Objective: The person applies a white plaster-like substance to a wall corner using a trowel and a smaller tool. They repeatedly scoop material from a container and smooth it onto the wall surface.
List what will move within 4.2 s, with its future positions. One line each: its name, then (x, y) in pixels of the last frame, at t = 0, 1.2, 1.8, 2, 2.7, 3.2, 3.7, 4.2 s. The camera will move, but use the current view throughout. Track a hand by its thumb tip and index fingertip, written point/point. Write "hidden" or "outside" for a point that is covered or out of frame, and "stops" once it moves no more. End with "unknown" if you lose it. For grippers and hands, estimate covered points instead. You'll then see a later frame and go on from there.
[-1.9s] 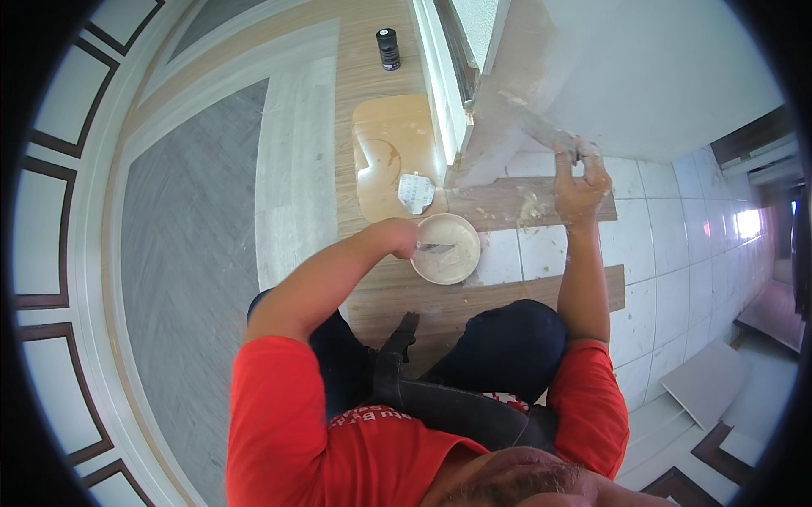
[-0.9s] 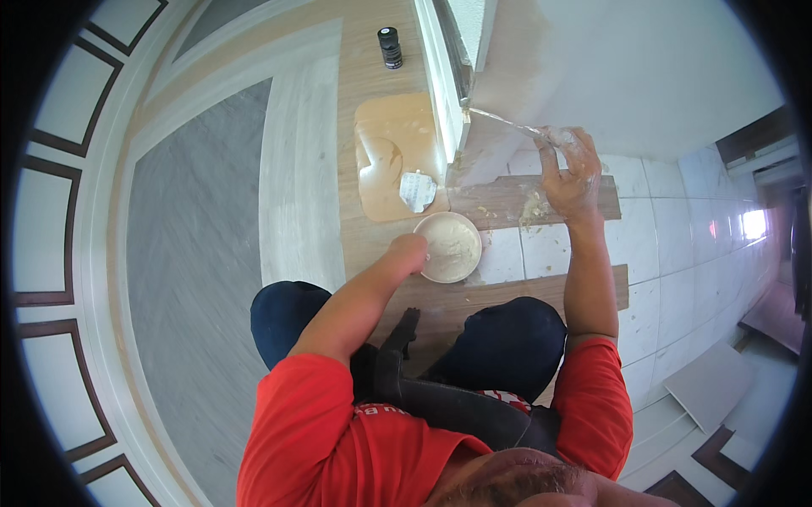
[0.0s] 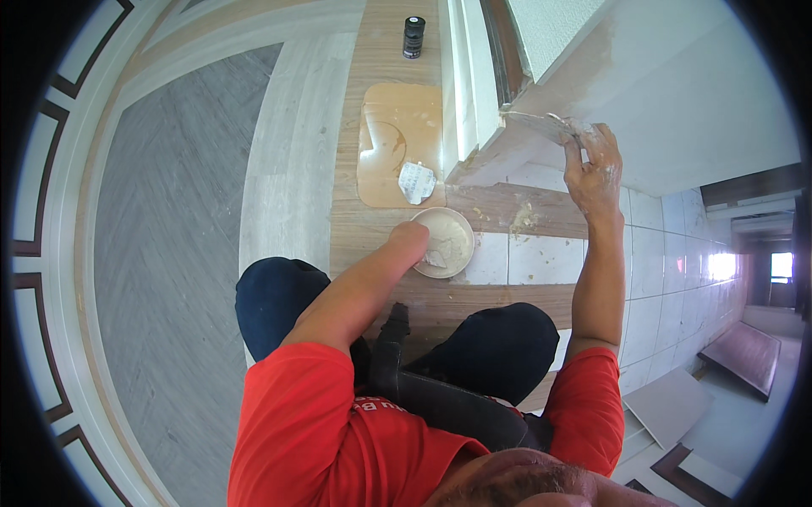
wide plaster-covered putty knife: (554, 127) (554, 130) (554, 134) (557, 133) (570, 134) (584, 137) (584, 143) (571, 140)
left hand: (409, 262)/(412, 248) (394, 239)/(396, 204) (397, 238)/(400, 203) (397, 238)/(399, 204) (401, 239)/(403, 205) (399, 238)/(401, 204) stops
right hand: (573, 140)/(566, 123) (575, 141)/(574, 129) (574, 145)/(570, 132) (575, 145)/(572, 132) (583, 149)/(581, 138) (590, 151)/(593, 141) stops

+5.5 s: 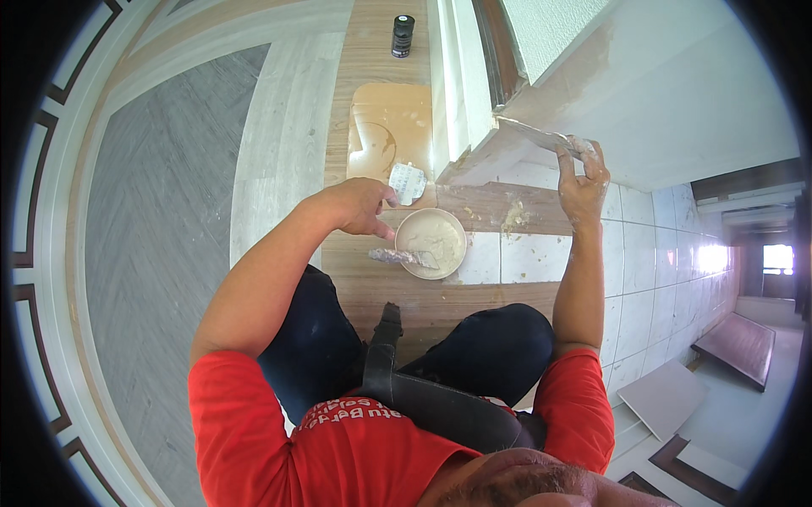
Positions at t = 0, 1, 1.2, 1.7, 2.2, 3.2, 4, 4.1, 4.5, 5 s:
wide plaster-covered putty knife: (548, 138) (545, 143) (575, 145) (569, 139) (571, 119) (484, 196) (453, 234) (454, 237) (440, 233) (440, 237)
left hand: (388, 240)/(388, 204) (389, 240)/(390, 206) (388, 241)/(389, 206) (381, 238)/(379, 203) (375, 234)/(373, 202) (349, 184)/(342, 155) (358, 194)/(353, 161) (360, 196)/(353, 162) (373, 200)/(362, 166) (376, 200)/(364, 167)
right hand: (561, 150)/(564, 137) (563, 154)/(565, 143) (580, 156)/(584, 147) (578, 155)/(582, 146) (588, 135)/(592, 123) (492, 195)/(498, 184) (467, 240)/(460, 236) (468, 240)/(461, 236) (447, 240)/(444, 239) (446, 256)/(439, 248)

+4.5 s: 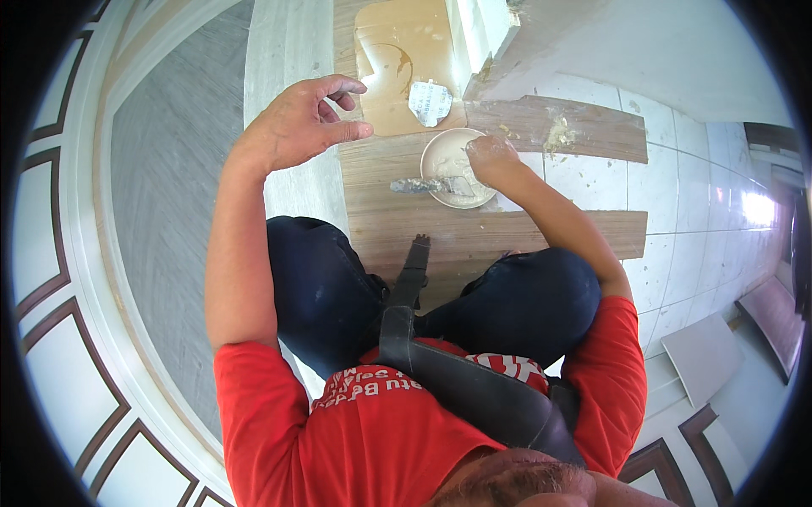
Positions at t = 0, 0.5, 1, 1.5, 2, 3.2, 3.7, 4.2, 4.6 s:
wide plaster-covered putty knife: (473, 155) (473, 159) (516, 137) (503, 102) (504, 105) (498, 107) (506, 105) (492, 106) (506, 102)
left hand: (372, 130)/(358, 93) (377, 129)/(362, 92) (354, 132)/(344, 94) (330, 180)/(317, 138) (330, 181)/(320, 141) (324, 183)/(312, 145) (327, 177)/(316, 139) stops
right hand: (481, 162)/(479, 162) (481, 182)/(473, 172) (520, 161)/(516, 145) (511, 112)/(509, 105) (512, 122)/(506, 111) (501, 123)/(500, 116) (513, 123)/(511, 116) (497, 121)/(494, 113) (511, 112)/(509, 107)

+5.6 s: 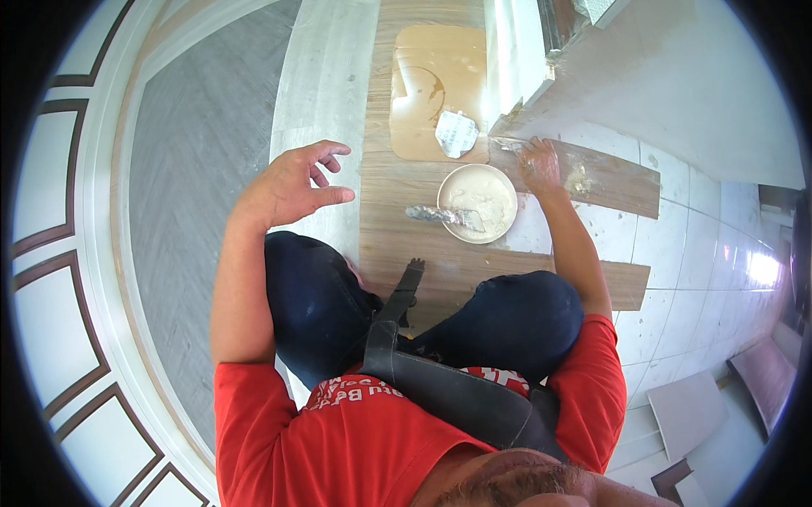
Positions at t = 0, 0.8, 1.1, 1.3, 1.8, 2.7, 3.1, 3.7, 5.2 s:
wide plaster-covered putty knife: (516, 146) (520, 147) (520, 150) (517, 146) (524, 145) (531, 152) (534, 140) (544, 156) (539, 133)
right hand: (520, 159)/(519, 154) (523, 162)/(522, 155) (523, 165)/(523, 159) (521, 160)/(522, 155) (528, 163)/(529, 154) (541, 169)/(543, 157) (540, 146)/(551, 142) (559, 170)/(563, 161) (542, 143)/(552, 136)

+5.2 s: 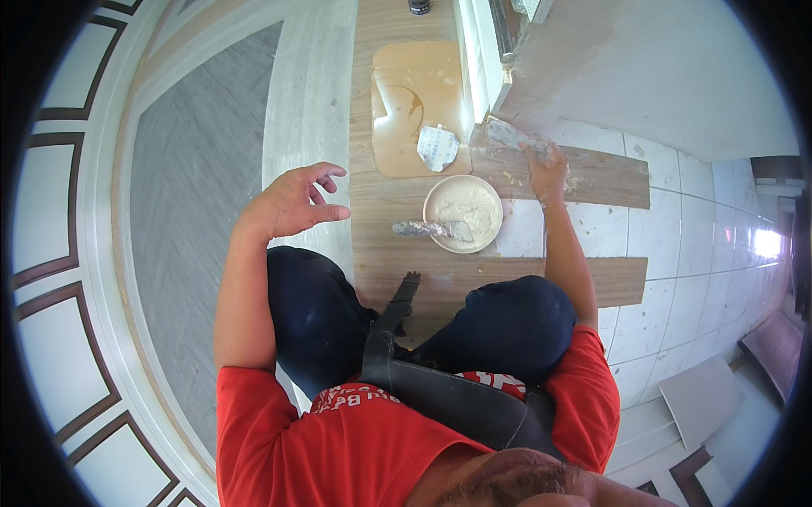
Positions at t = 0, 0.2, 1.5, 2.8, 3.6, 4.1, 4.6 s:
wide plaster-covered putty knife: (516, 137) (518, 133) (565, 143) (548, 136) (503, 189) (477, 202) (487, 196)
right hand: (520, 147)/(530, 139) (523, 139)/(534, 133) (570, 159)/(570, 145) (557, 157)/(557, 140) (508, 192)/(512, 177) (492, 201)/(487, 198) (486, 197)/(485, 193)

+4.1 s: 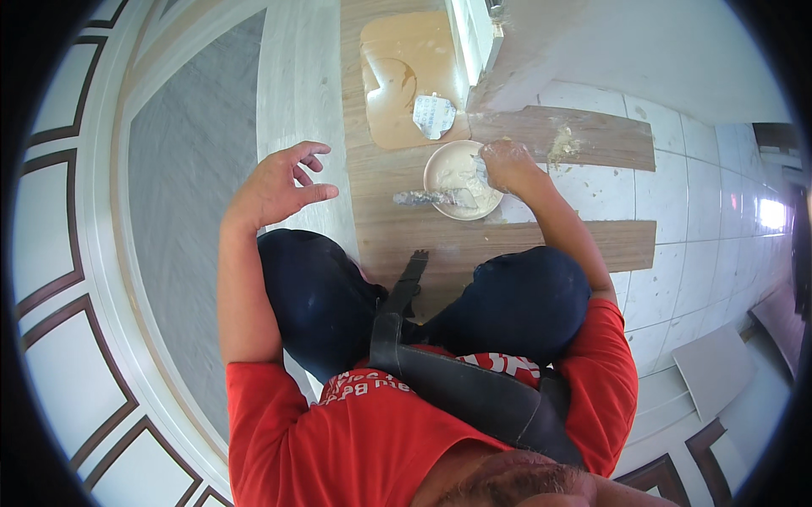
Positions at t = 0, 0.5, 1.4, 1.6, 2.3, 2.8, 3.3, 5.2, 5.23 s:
wide plaster-covered putty knife: (480, 169) (489, 161) (511, 144) (526, 120) (511, 86) (527, 106) (513, 96) (506, 110) (507, 110)
right hand: (495, 167)/(489, 164) (488, 162)/(487, 159) (525, 155)/(524, 144) (535, 130)/(544, 120) (520, 90)/(525, 85) (544, 119)/(543, 109) (529, 119)/(525, 106) (518, 129)/(510, 111) (519, 128)/(512, 110)

